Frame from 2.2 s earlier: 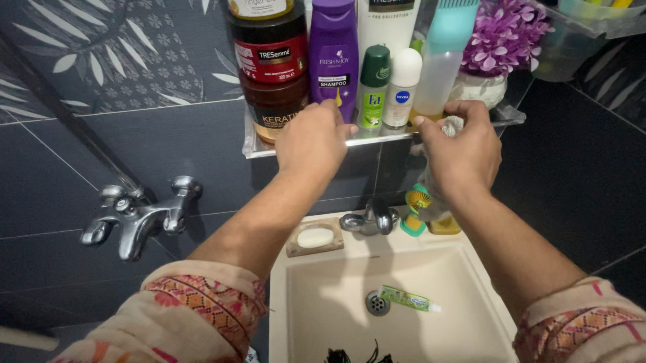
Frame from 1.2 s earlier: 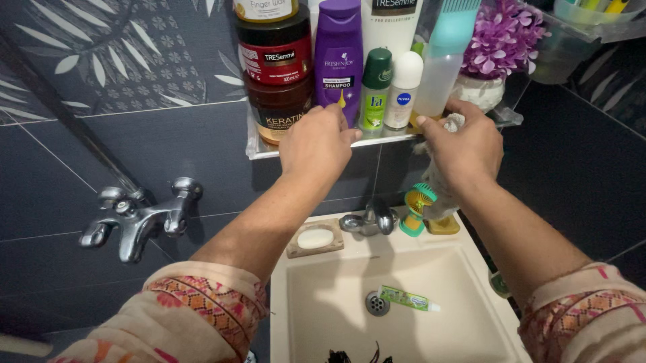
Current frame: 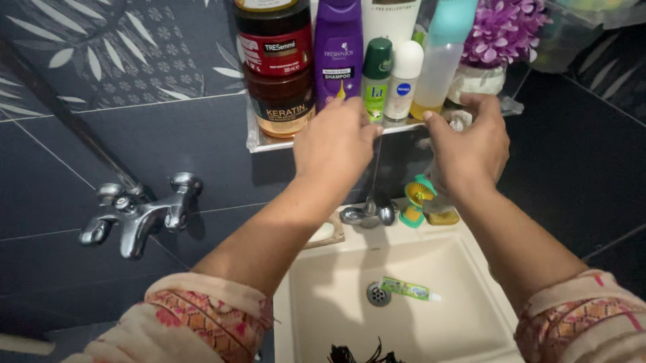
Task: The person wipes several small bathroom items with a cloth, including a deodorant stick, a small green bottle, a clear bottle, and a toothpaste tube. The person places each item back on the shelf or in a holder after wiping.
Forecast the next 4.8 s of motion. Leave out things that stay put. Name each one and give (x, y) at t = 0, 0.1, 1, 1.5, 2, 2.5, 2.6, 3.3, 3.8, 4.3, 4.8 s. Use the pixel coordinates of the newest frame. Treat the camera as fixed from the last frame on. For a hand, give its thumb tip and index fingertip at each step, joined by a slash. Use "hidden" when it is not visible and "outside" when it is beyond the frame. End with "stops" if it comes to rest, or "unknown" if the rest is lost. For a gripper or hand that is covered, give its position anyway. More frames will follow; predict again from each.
grey-white cloth: (444, 156) (446, 159) (524, 308) (536, 334) (589, 351) (555, 300) (535, 278) (481, 264) (459, 255) (465, 273) (425, 267)
small green-capped Amla oil bottle: (508, 259) (508, 259) (508, 259) (508, 259) (518, 254) (507, 265) (502, 266) (455, 256) (427, 250) (425, 264) (400, 254)
left hand: (377, 130)/(361, 125) (391, 135)/(376, 130) (535, 299)/(514, 294) (533, 298)/(517, 298) (524, 278)/(503, 247) (511, 285)/(495, 256) (509, 290)/(495, 258) (476, 270)/(470, 276) (448, 276)/(437, 255) (437, 288)/(431, 296) (405, 281)/(379, 255)
right hand: (430, 116)/(467, 101) (432, 123)/(461, 114) (557, 284)/(535, 290) (575, 334)/(553, 324) (628, 349)/(579, 325) (597, 300)/(561, 289) (569, 272)/(539, 268) (481, 215)/(455, 213) (444, 211)/(424, 204) (450, 209)/(420, 192) (415, 216)/(411, 211)

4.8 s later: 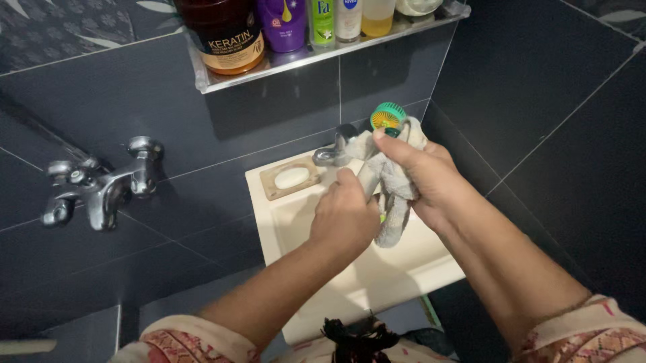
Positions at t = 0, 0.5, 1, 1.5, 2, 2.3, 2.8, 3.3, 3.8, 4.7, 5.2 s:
grey-white cloth: (395, 184) (408, 182) (405, 187) (436, 185) (359, 160) (345, 160) (376, 150) (344, 156) (352, 158) (356, 148) (326, 165)
small green-capped Amla oil bottle: (371, 179) (381, 192) (373, 195) (378, 194) (354, 190) (344, 162) (357, 191) (337, 163) (332, 161) (332, 168) (324, 147)
left hand: (379, 203)/(353, 185) (393, 186)/(389, 188) (388, 182)/(392, 190) (362, 168)/(394, 189) (348, 165)/(372, 163) (343, 159)/(373, 165) (335, 162)/(387, 176) (331, 151)/(381, 168) (317, 141)/(347, 146) (304, 138)/(361, 147) (306, 138)/(343, 142)
right hand: (380, 135)/(377, 134) (397, 131)/(383, 132) (393, 133)/(385, 143) (464, 129)/(457, 139) (374, 141)/(362, 143) (344, 173)/(362, 137) (373, 147)/(380, 150) (339, 173)/(354, 143) (349, 172)/(358, 155) (349, 164)/(353, 146) (335, 207)/(315, 178)

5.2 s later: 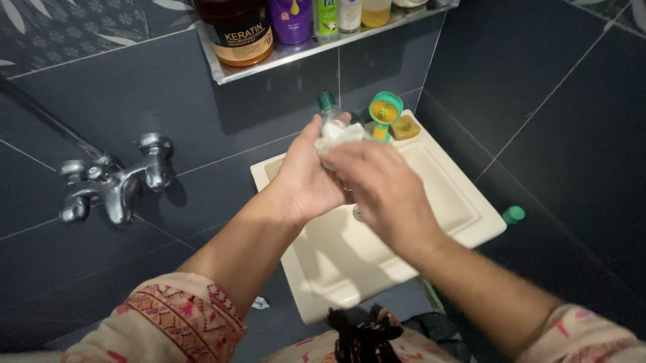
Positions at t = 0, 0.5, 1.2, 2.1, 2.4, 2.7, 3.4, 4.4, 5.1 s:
grey-white cloth: (341, 141) (334, 145) (352, 210) (325, 157) (381, 193) (367, 112) (417, 194) (395, 129) (386, 142)
small green-capped Amla oil bottle: (332, 129) (330, 137) (326, 144) (329, 139) (352, 149) (365, 158) (383, 152) (389, 148) (373, 134)
left hand: (314, 121)/(350, 123) (315, 121)/(342, 125) (311, 120)/(341, 125) (313, 118)/(345, 125) (335, 117)/(357, 138) (360, 120)/(387, 129) (370, 119)/(397, 121) (376, 110)/(399, 108) (357, 106)/(378, 105)
right hand: (351, 181)/(332, 154) (346, 179)/(327, 159) (342, 167)/(327, 144) (344, 175)/(333, 158) (379, 138)/(378, 128) (379, 125)/(374, 105) (403, 150)/(391, 134) (410, 139)/(398, 128) (403, 148)/(390, 136)

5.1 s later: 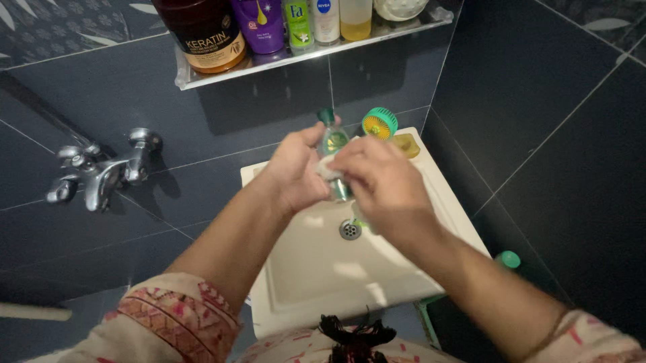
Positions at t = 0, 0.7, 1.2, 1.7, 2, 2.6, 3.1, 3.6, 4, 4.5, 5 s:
grey-white cloth: (329, 169) (374, 171) (345, 206) (355, 214) (319, 177) (357, 166) (360, 189) (361, 242) (350, 147) (358, 190) (346, 251)
small green-capped Amla oil bottle: (335, 156) (324, 152) (321, 161) (314, 158) (321, 163) (334, 181) (329, 164) (314, 145) (326, 154) (323, 154) (300, 141)
left hand: (321, 125)/(342, 126) (307, 116)/(334, 125) (310, 121)/(324, 119) (302, 125)/(317, 131) (312, 127)/(329, 138) (345, 170)/(351, 157) (327, 147)/(347, 136) (301, 129)/(318, 127) (305, 114)/(343, 127) (297, 120)/(336, 131) (274, 99)/(305, 111)
right hand: (347, 177)/(333, 164) (362, 134)/(361, 116) (328, 167)/(313, 154) (339, 167)/(330, 156) (329, 187)/(316, 173) (352, 147)/(342, 130) (358, 141)/(352, 128) (350, 189)/(343, 180) (332, 143)/(330, 121) (345, 143)/(343, 124) (329, 191)/(318, 183)

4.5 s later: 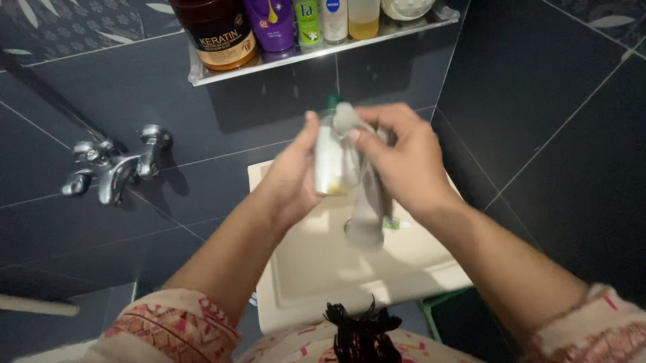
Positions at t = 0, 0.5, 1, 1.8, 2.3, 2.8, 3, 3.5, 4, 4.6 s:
grey-white cloth: (365, 187) (352, 245) (365, 201) (341, 138) (346, 99) (343, 102) (340, 104) (341, 105) stops
small green-capped Amla oil bottle: (331, 151) (309, 138) (312, 126) (285, 24) outside outside outside stops
left hand: (307, 117)/(345, 130) (285, 97)/(315, 109) (318, 108)/(311, 99) (275, 36)/(263, 4) (273, 7)/outside (259, 25)/outside (259, 30)/outside (252, 35)/outside (253, 32)/outside (247, 32)/outside
right hand: (353, 140)/(352, 122) (337, 186)/(326, 178) (326, 158)/(347, 146) (294, 50)/(306, 35) (292, 6)/outside (284, 2)/outside (284, 9)/outside (282, 13)/outside (281, 9)/outside (283, 24)/(297, 17)

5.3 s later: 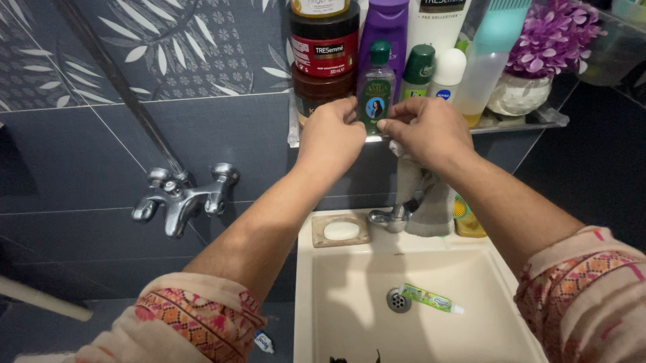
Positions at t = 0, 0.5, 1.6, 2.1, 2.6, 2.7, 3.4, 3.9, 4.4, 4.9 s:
grey-white cloth: (426, 197) (426, 194) (429, 202) (434, 205) (436, 203) (437, 202) (434, 239) (434, 252) (452, 295) (486, 298)
small green-capped Amla oil bottle: (376, 93) (376, 94) (385, 94) (389, 93) (394, 93) (394, 92) (388, 97) (388, 97) hidden hidden
left hand: (358, 124)/(356, 96) (361, 129)/(361, 124) (369, 132)/(370, 126) (373, 132)/(377, 122) (379, 133)/(376, 110) (379, 134)/(378, 113) (422, 188)/(413, 165) (433, 216)/(421, 211) (464, 274)/(451, 264) (465, 314)/(451, 301)
right hand: (381, 128)/(395, 118) (382, 117)/(397, 109) (393, 127)/(405, 118) (398, 131)/(410, 124) (401, 129)/(413, 118) (401, 130)/(414, 119) (433, 153)/(428, 162) (447, 186)/(431, 200) (492, 234)/(456, 226) (460, 247)/(449, 227)

